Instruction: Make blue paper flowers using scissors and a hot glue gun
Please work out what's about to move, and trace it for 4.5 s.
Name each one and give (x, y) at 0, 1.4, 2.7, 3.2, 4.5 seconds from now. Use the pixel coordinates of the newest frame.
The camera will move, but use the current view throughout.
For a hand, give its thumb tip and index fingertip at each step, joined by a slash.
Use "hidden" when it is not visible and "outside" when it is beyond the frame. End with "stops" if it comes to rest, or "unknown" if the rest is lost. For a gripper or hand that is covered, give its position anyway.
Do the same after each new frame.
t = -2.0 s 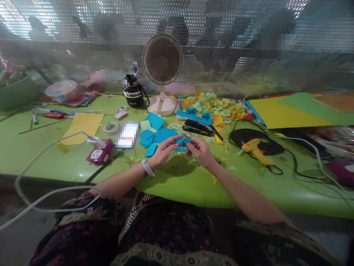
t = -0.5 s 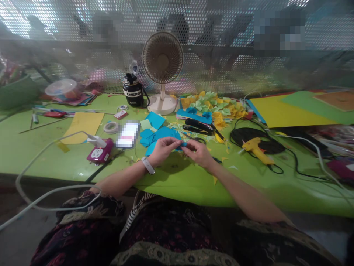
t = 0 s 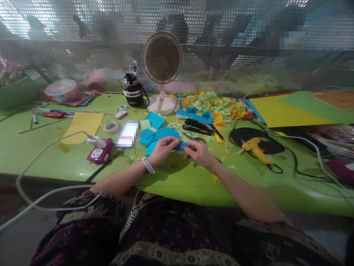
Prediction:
left hand: (182, 141)/(180, 144) (184, 149)/(184, 141) (177, 146)/(181, 140) (177, 146)/(181, 143) (180, 145)/(181, 139)
right hand: (181, 149)/(187, 154) (186, 148)/(189, 150) (187, 147)/(187, 142) stops

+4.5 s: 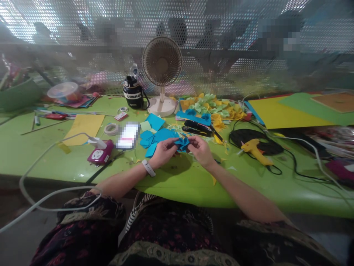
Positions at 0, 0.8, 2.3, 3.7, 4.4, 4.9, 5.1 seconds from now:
blue paper flower: (183, 144) (183, 144) (190, 140) (183, 149) stops
black scissors: hidden hidden hidden (194, 142) (197, 143) (201, 138) (201, 135)
blue paper square: (150, 151) (150, 151) (150, 151) (155, 154) (154, 156) (172, 139) (175, 132)
left hand: (179, 146)/(181, 141) (179, 146)/(180, 149) (180, 145)/(173, 152) (155, 160)/(156, 151) (154, 158)/(149, 153) (174, 140)/(162, 143) (177, 132)/(169, 131)
right hand: (185, 145)/(186, 141) (184, 147)/(185, 144) (196, 141)/(193, 142) (205, 147)/(207, 146) (202, 149)/(203, 145) (207, 148)/(208, 146) (204, 143)/(208, 140)

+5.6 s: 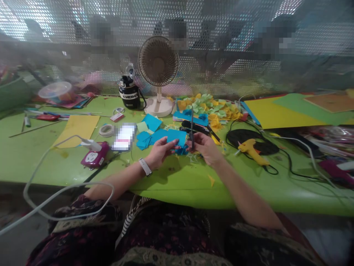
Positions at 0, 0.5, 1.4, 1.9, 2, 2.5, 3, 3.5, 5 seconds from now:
black scissors: (192, 133) (191, 134) (188, 139) (184, 142) (183, 142) (183, 144) (182, 145) (183, 147) (184, 147)
blue paper square: (176, 138) (177, 141) (167, 136) (161, 132) (162, 132) (162, 132) (161, 132) (162, 134) (163, 134)
left hand: (179, 141)/(169, 142) (180, 144)/(169, 137) (174, 138)/(167, 138) (171, 134)/(167, 132) (172, 134)/(166, 131) (172, 136)/(167, 131) (170, 134)/(170, 136) (173, 136)/(172, 139) (173, 137)/(173, 139)
right hand: (185, 145)/(191, 140) (186, 146)/(192, 141) (183, 148)/(189, 144) (181, 150)/(188, 150) (181, 150)/(187, 150) (180, 152)/(186, 151) (180, 152)/(186, 153) (179, 157)/(185, 153) (178, 155)/(184, 152)

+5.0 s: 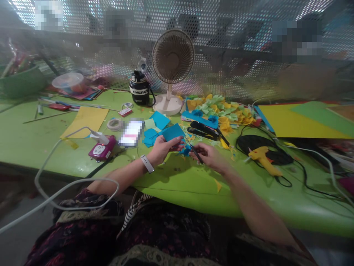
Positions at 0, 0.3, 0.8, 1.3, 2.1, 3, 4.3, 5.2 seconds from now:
black scissors: (193, 149) (193, 149) (193, 148) (193, 148) (193, 149) (195, 151) (194, 146) (206, 147)
blue paper square: (173, 134) (173, 134) (173, 133) (173, 133) (174, 135) (177, 139) (170, 143) (170, 146)
thin blue paper strip: hidden hidden hidden hidden hidden hidden (179, 136) (182, 143)
left hand: (183, 137)/(181, 139) (183, 137)/(181, 139) (183, 137)/(181, 140) (182, 136)/(180, 140) (184, 137)/(183, 142) (178, 133)/(177, 135) (173, 136)/(178, 133) (176, 140)/(180, 140)
right hand: (186, 157)/(192, 153) (187, 156)/(193, 154) (187, 156)/(193, 154) (187, 155)/(195, 155) (187, 154)/(195, 155) (187, 154)/(195, 156) (194, 149)/(194, 156) (211, 148)/(214, 148)

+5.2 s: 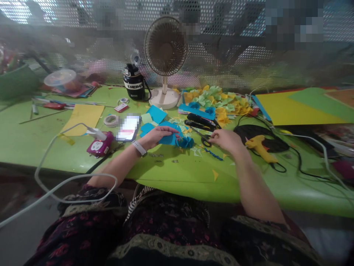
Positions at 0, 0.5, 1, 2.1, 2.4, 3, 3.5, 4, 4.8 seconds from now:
blue paper square: (168, 139) (170, 141) (165, 140) hidden hidden (167, 150) stops
thin blue pen-like tool: (212, 154) (212, 154) hidden hidden hidden (216, 157) (192, 144) stops
left hand: (173, 133)/(177, 133) (175, 136)/(178, 135) (171, 136)/(175, 136) (180, 146)/(179, 148) (180, 143)/(178, 146) (175, 126)/(174, 129) (178, 129)/(177, 132) (179, 131)/(179, 134) (181, 136)/(181, 132)
right hand: (208, 139)/(211, 140) (177, 147)/(181, 142) (184, 144)/(187, 146) (185, 146)/(186, 148) (189, 140)/(189, 140) (213, 152)/(212, 152) (186, 145)/(185, 145) (187, 142)/(185, 141) (186, 143)/(185, 142)

